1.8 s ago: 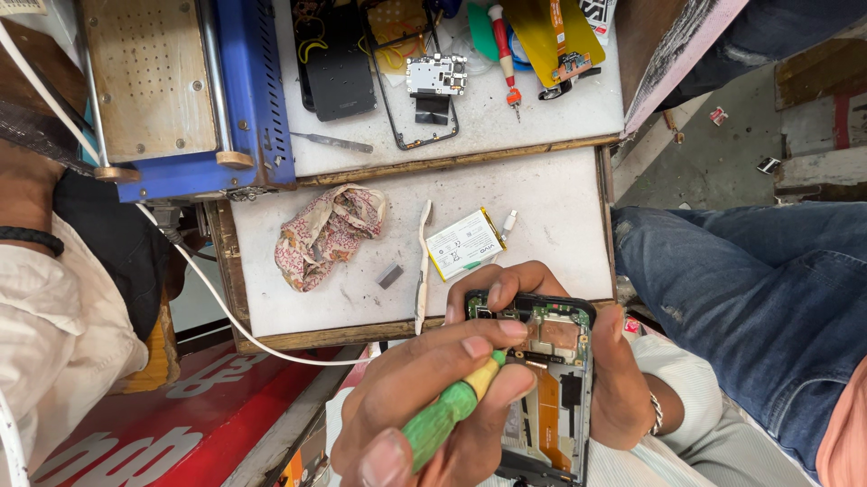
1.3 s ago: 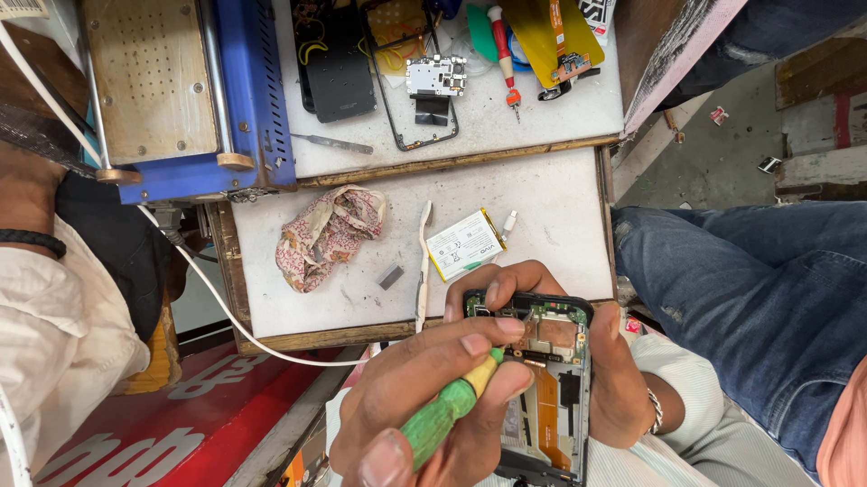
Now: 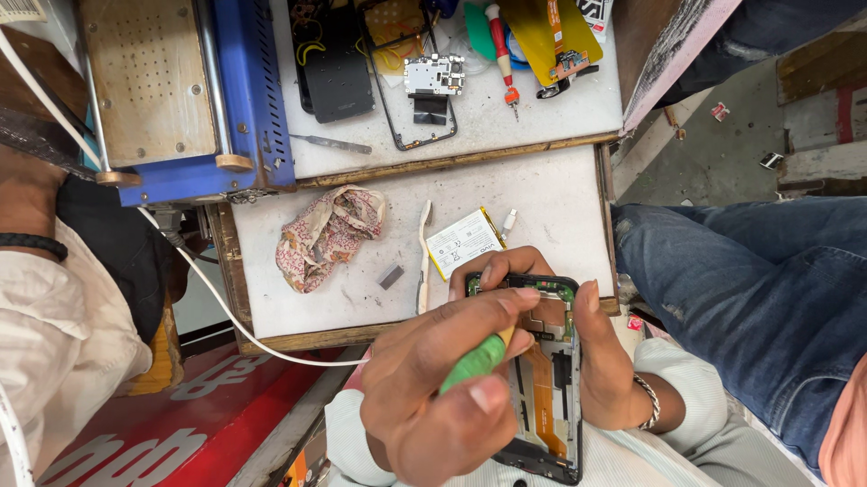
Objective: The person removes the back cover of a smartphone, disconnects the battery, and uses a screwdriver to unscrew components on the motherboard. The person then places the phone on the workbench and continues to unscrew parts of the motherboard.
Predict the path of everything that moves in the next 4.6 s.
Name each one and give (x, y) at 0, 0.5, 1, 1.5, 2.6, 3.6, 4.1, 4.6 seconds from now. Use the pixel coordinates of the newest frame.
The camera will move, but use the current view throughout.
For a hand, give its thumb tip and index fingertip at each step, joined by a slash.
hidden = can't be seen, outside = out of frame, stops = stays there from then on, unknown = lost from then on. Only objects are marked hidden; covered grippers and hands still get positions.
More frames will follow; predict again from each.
opened smartphone: (536, 379) (534, 370) (571, 343) (580, 321) (574, 254) (606, 265) (569, 282) (568, 245)
green-handled screwdriver: (488, 354) (489, 326) (457, 225) (532, 205) (520, 228) (463, 201) (479, 200) (456, 233)
left hand: (519, 358)/(507, 360) (515, 322)/(450, 322) (479, 240)/(432, 176) (521, 237)/(526, 198) (463, 253)/(466, 238) (478, 210)/(477, 203) (502, 197)/(501, 190) (476, 267)/(463, 210)
right hand: (603, 276)/(489, 284) (610, 276)/(498, 278) (669, 244)/(552, 246) (682, 225)/(573, 232) (599, 192)/(586, 191) (606, 191)/(579, 194) (568, 210)/(513, 204) (579, 202)/(573, 187)

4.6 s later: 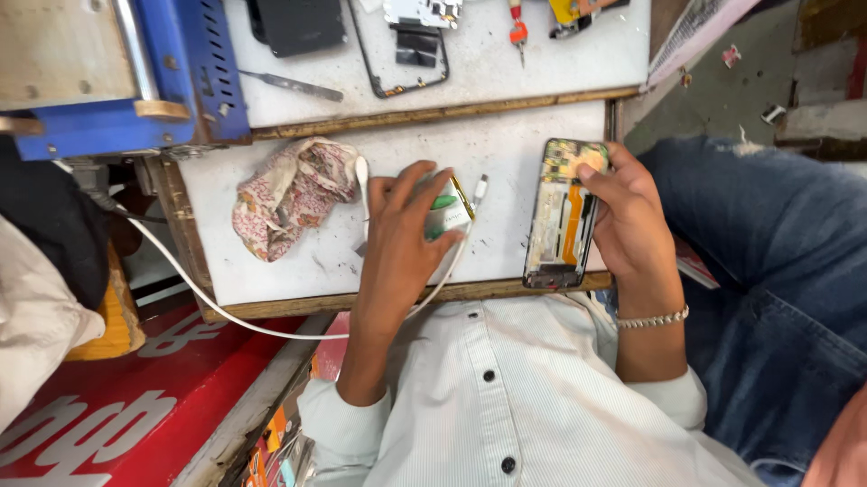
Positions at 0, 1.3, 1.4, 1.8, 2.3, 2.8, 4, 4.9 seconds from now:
opened smartphone: (565, 215) (522, 211) stops
green-handled screwdriver: (442, 203) (422, 202) (422, 196) (432, 197) (448, 204) (470, 208) (470, 204) (469, 199)
white phone battery with yellow edges: (442, 214) (401, 200) stops
left hand: (463, 238)/(451, 174) (433, 209)/(381, 182) (435, 204)/(383, 184) (441, 203)/(402, 193) (465, 204)/(434, 207) (473, 210)/(464, 213) (466, 210)/(460, 202) (471, 201)/(457, 191)
right hand: (583, 169)/(577, 150) (474, 246)/(472, 174) (474, 246)/(472, 178) (474, 247)/(472, 180) (474, 245)/(471, 179) (474, 239)/(472, 179) stops

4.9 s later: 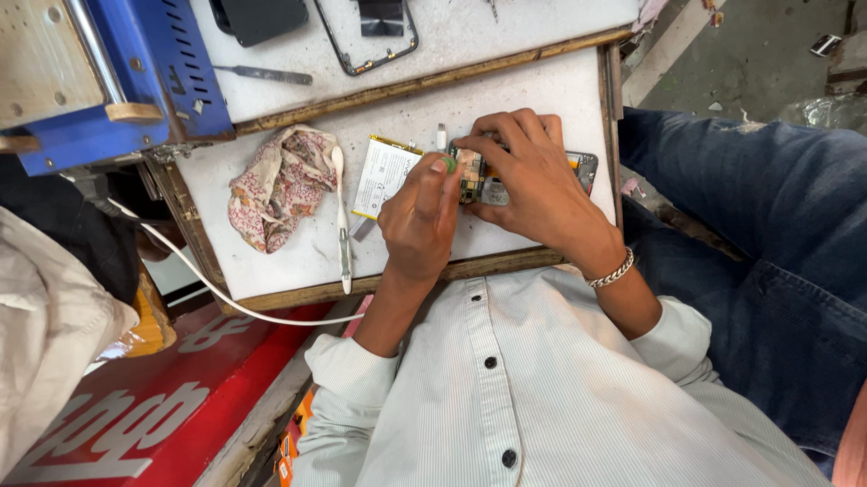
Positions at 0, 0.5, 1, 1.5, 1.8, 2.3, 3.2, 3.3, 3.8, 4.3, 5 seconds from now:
green-handled screwdriver: (448, 164) (450, 173) (437, 167) (433, 168) (437, 170) (441, 173) (445, 172) (445, 176) (433, 169) (431, 166) (444, 174)
left hand: (459, 168)/(434, 156) (461, 169)/(439, 170) (449, 173)/(417, 165) (447, 170)/(410, 164) (453, 167)/(418, 173) (454, 173)/(429, 176) (454, 176)/(434, 173) (456, 171)/(435, 170) (443, 177)/(408, 161) (445, 170)/(409, 164) (454, 176)/(431, 177)

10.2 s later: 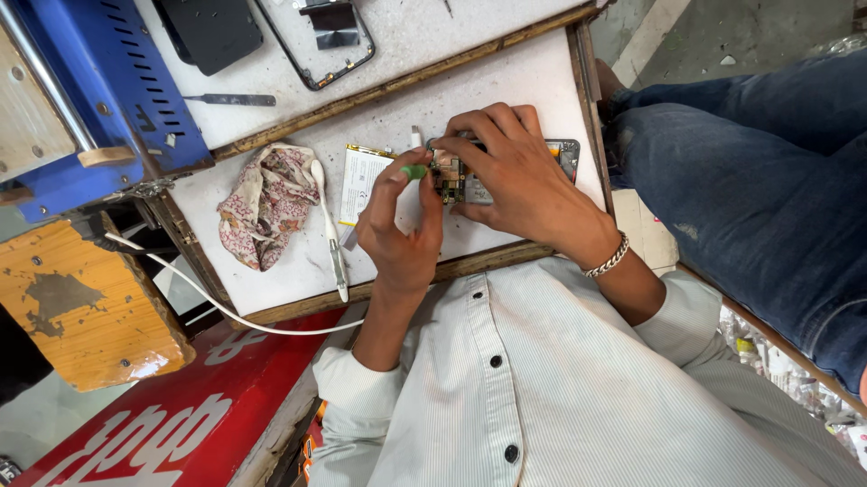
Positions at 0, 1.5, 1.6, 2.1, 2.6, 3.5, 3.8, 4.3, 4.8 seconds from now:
green-handled screwdriver: (417, 172) (385, 167) (379, 168) (350, 179) (397, 193) (410, 199) (411, 200) (440, 215) (444, 212)
left hand: (427, 171)/(399, 172) (408, 168)/(341, 166) (401, 168)/(333, 165) (365, 180)/(293, 180) (417, 201)/(361, 189) (426, 203)/(380, 199) (425, 204)/(382, 200) (443, 218)/(437, 218) (450, 214)/(447, 215)
right hand: (458, 213)/(437, 146) (447, 176)/(443, 160) (445, 176)/(443, 161) (481, 123)/(467, 110) (488, 186)/(492, 126) (480, 215)/(483, 134) stops

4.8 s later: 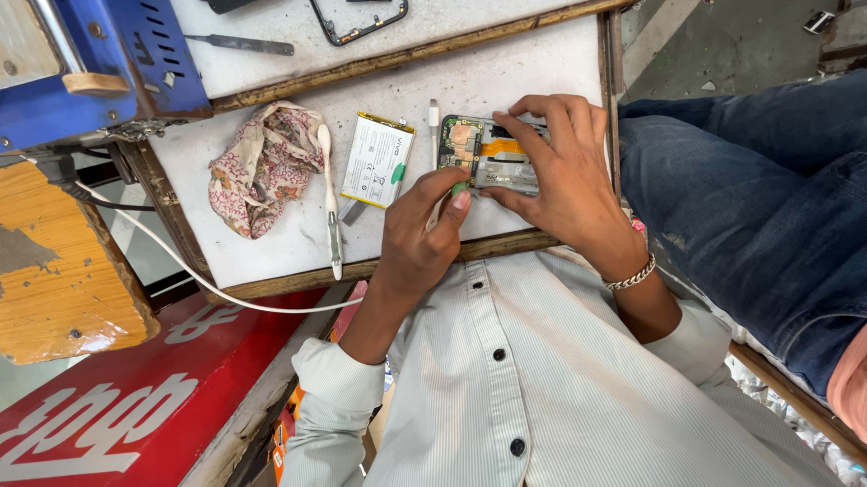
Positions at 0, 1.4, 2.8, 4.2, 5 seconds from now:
green-handled screwdriver: (459, 189) (451, 183) (440, 181) (453, 179) (454, 184)
left hand: (461, 194)/(467, 190) (457, 179)/(449, 184) (446, 184)/(432, 176) (455, 180)/(457, 162) (460, 189)/(454, 185)

